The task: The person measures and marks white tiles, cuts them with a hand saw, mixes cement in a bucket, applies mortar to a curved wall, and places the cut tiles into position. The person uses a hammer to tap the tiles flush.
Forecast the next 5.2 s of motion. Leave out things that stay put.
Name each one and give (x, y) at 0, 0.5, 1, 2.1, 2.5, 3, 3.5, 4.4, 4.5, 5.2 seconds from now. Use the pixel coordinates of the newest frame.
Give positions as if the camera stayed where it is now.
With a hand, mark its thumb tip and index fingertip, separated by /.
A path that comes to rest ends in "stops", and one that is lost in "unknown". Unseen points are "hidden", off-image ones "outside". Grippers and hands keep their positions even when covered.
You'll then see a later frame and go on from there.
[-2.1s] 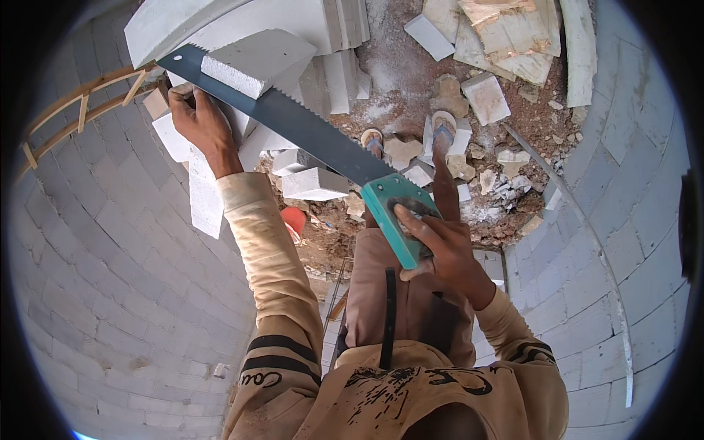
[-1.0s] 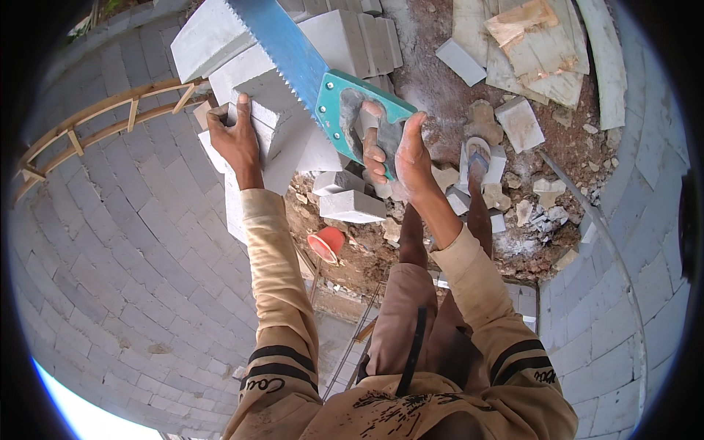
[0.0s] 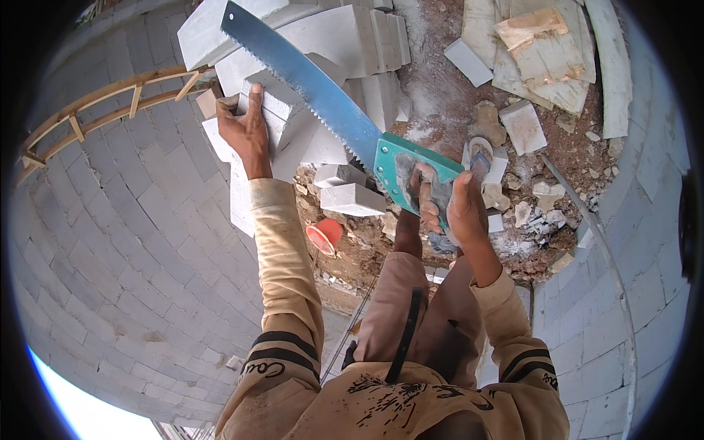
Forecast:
hand saw with teal handle: (350, 123) (353, 126) (361, 130) (331, 109) (504, 84) outside (249, 1) (262, 2) stops
large white notched block: (288, 121) (288, 120) (288, 119) (291, 120) (285, 113) (290, 102) (285, 104) (278, 125) (278, 128) (272, 135)
small white block offcut: (271, 103) (271, 103) (271, 96) (273, 95) (293, 88) hidden hidden hidden hidden hidden
small metal marking nail: (228, 100) (228, 100) (229, 98) (233, 98) (232, 86) (239, 85) (237, 86) (235, 118) (235, 118) hidden
left hand: (256, 83)/(245, 97) (259, 82)/(245, 100) (260, 80)/(245, 100) (264, 78)/(250, 100) (233, 88)/(244, 83) (237, 90)/(248, 84) (240, 89)/(247, 82) (276, 144)/(232, 115) (282, 153)/(232, 123) (261, 162)/(224, 119)
right hand: (473, 181)/(434, 183) (489, 184)/(437, 194) (485, 166)/(437, 169) (462, 137)/(414, 153) (572, 202)/(531, 164) (410, 78)/(417, 33) (331, 15)/(297, 3) (410, 250)/(421, 238) (408, 252)/(420, 240) (396, 305)/(402, 302)

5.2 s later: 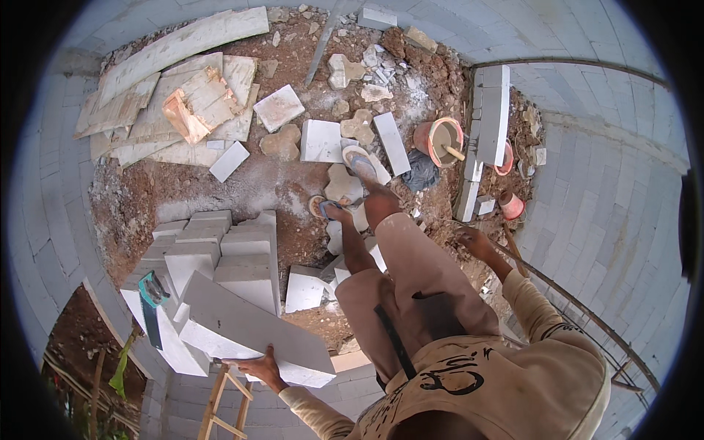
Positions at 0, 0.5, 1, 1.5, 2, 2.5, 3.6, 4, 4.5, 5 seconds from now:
large white notched block: (253, 332) (266, 329) (376, 156) (391, 136) (381, 138) (395, 140) (424, 129) stops
pink mortar bucket with yellow handle: (440, 141) (440, 141) (440, 141) (440, 141) (440, 141) (440, 141) (441, 141) (470, 139) (496, 149) (499, 164)
trowel with wooden handle: (453, 152) (453, 152) (453, 152) (453, 152) (453, 152) (453, 152) (440, 149) (436, 150) (461, 161) (467, 169)
left hand: (271, 347)/(225, 360) (271, 341)/(219, 346) (361, 202)/(348, 152) (374, 159)/(380, 125) (367, 161)/(364, 128) (381, 152)/(382, 119) (424, 148)/(403, 138) (457, 141)/(453, 140) (489, 153)/(482, 153) (492, 159)/(480, 157)
right hand: (456, 239)/(455, 231) (471, 259)/(469, 256) (478, 265)/(476, 263) (478, 309)/(475, 309) (483, 268)/(480, 267) (563, 217)/(564, 215) (444, 155)/(442, 152) (437, 155)/(435, 151) (464, 172)/(465, 168) (473, 188)/(467, 188)

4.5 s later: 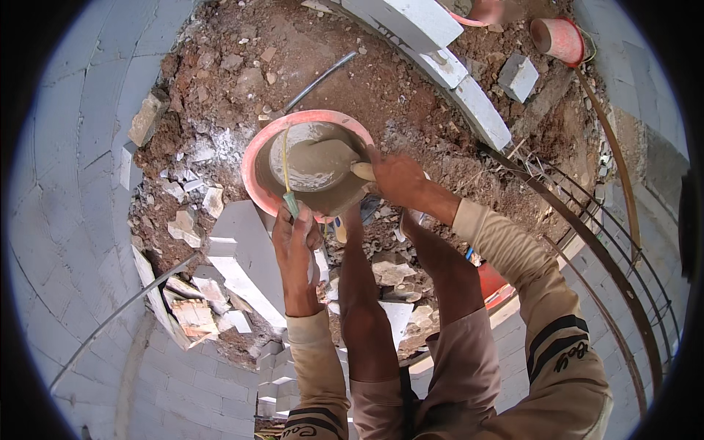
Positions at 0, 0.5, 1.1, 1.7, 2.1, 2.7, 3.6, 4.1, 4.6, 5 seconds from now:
pink mortar bucket with yellow handle: (309, 164) (411, 107) (418, 111) (394, 116) (385, 118) (393, 121) (400, 126) (402, 125) (399, 125) (398, 129)
trowel with wooden handle: (350, 168) (392, 137) (466, 105) (484, 116) (454, 133) (393, 145) (489, 129) (443, 130) (387, 137) (444, 142)
left hand: (305, 204)/(307, 205) (352, 164)/(349, 153) (326, 187)/(324, 158) (333, 173)/(324, 159) (340, 162)/(333, 153) (337, 164)/(330, 157) (315, 156)/(315, 154) (329, 159)/(329, 153) (332, 161)/(325, 153) (318, 154)/(316, 151)
right hand: (370, 186)/(376, 160) (430, 167)/(430, 158) (476, 143)/(478, 141) (480, 148)/(491, 140) (458, 180)/(471, 165) (432, 178)/(431, 171) (478, 154)/(487, 153) (458, 181)/(463, 168) (411, 166)/(413, 151) (455, 189)/(454, 178)

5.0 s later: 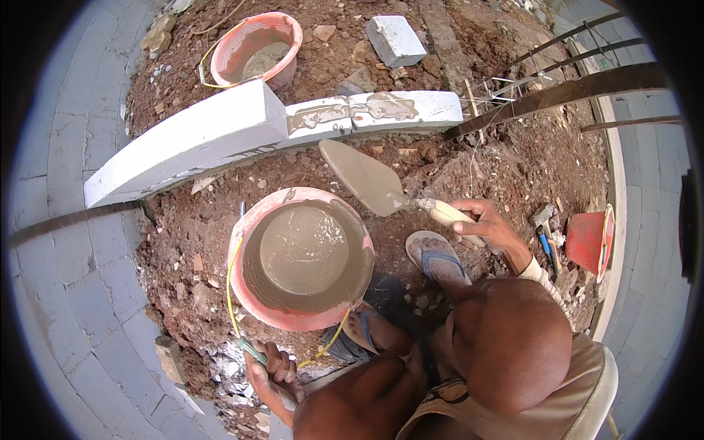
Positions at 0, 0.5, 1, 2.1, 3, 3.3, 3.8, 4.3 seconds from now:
pink mortar bucket with yellow handle: (303, 258) (303, 260) (300, 260) (304, 261) (301, 266) (300, 266) (298, 262) (286, 271)
trowel with wooden handle: (391, 192) (424, 154) (394, 210) (442, 143) (422, 141) (439, 138) (333, 143) (450, 147)
right hand: (452, 228)/(441, 214) (467, 175)/(451, 185) (462, 236)/(455, 216) (475, 163)/(464, 167) (445, 163)/(442, 171) (448, 164)/(457, 162) (368, 162)/(376, 153) (480, 194)/(483, 184)

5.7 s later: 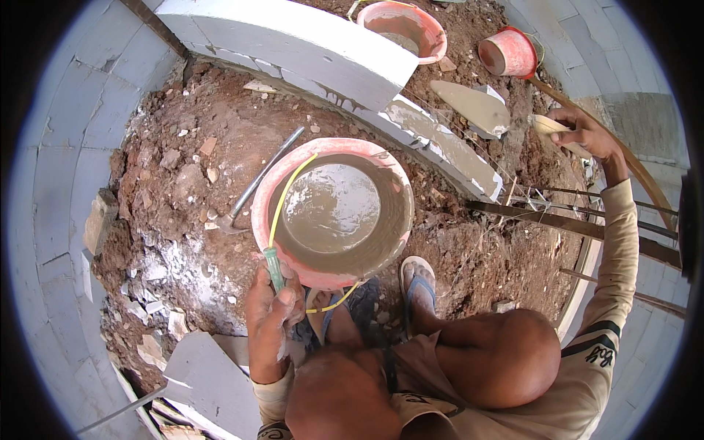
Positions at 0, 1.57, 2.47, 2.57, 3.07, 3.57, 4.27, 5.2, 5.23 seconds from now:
pink mortar bucket with yellow handle: (332, 212) (332, 214) (330, 214) (329, 216) (303, 223) (193, 276) (105, 234) (113, 208) (113, 208)
trowel with wooden handle: (495, 114) (363, 218) (470, 81) (458, 67) (463, 131) (278, 226) (100, 208) (115, 168) (115, 168)
left hand: (287, 287)/(290, 262) (283, 293)/(283, 268) (305, 290)/(306, 267) (318, 283)/(311, 268) (362, 290)/(351, 249) (96, 372)/(124, 290) unknown
right hand: (553, 140)/(543, 125) (415, 223)/(403, 205) (509, 68)/(503, 62) (485, 47)/(481, 45) (548, 135)/(523, 96) (446, 107)/(435, 66) (474, 125)/(470, 111) (409, 112)/(400, 97) (393, 112)/(386, 97)

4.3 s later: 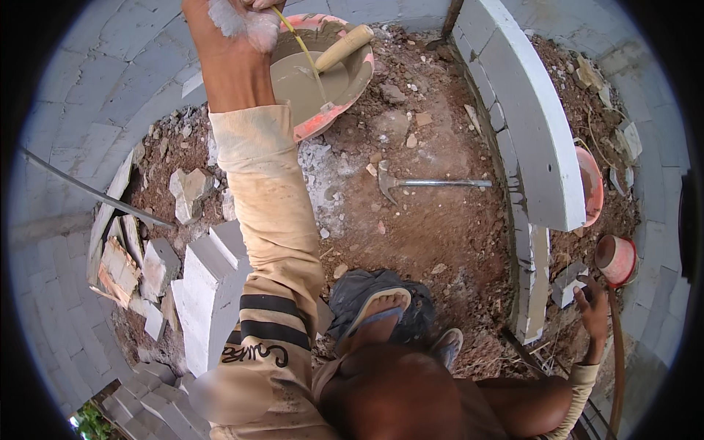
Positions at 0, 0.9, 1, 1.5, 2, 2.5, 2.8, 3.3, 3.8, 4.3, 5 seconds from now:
large white notched block: (209, 291) (209, 291) (209, 291) (231, 292) (266, 316) (293, 321) (262, 279) (281, 264) (328, 276) (379, 274) (629, 307)
trowel with wooden handle: (336, 55) (361, 46) (361, 46) (361, 46) (361, 46) (361, 46) (361, 46) (361, 46) (361, 46) (361, 46) hidden
left hand: outside (313, 49)/(294, 46) (342, 81)/(302, 62) (222, 349)/(179, 300) (291, 365)/(252, 361) (258, 375)/(233, 345) (251, 326)/(241, 289) (267, 310)/(260, 266) (234, 342)/(226, 296) (211, 336)/(198, 258) (634, 257)/(667, 249)
right hand: (577, 290)/(581, 279) (559, 249)/(560, 234) (553, 240)/(554, 226) (494, 229)/(488, 203) (281, 226)/(306, 215) (290, 282)/(292, 237) (246, 288)/(244, 265) (251, 268)/(251, 242) (271, 269)/(266, 237) (480, 302)/(479, 254) (605, 381)/(636, 361)

